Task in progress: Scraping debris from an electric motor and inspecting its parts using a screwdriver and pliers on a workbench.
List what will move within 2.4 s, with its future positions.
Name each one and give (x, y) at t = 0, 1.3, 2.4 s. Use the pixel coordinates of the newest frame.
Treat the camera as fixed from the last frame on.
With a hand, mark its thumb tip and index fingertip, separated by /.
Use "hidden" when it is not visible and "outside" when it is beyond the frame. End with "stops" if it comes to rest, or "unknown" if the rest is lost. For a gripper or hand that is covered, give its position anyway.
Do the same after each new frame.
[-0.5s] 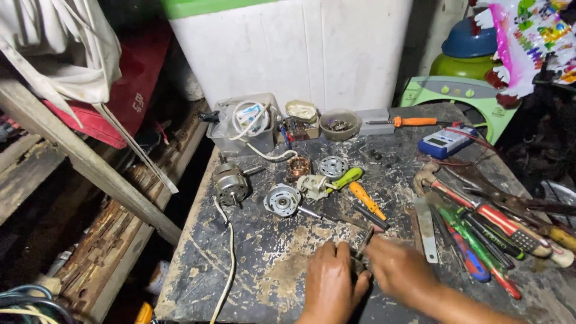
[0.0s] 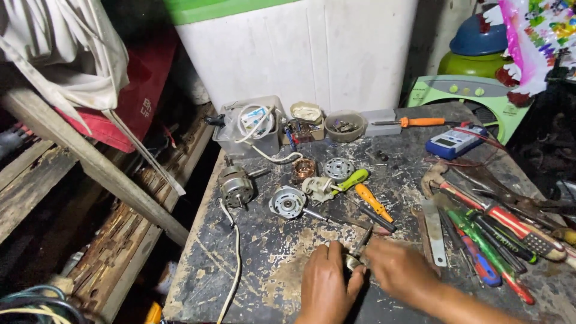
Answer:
metal motor rotor with shaft: (353, 260) (330, 250) (316, 245)
left hand: (358, 269)/(342, 257) (338, 258)/(317, 243) (324, 249)/(307, 250)
right hand: (379, 260)/(367, 250) (351, 244)/(345, 245) (341, 234)/(337, 239)

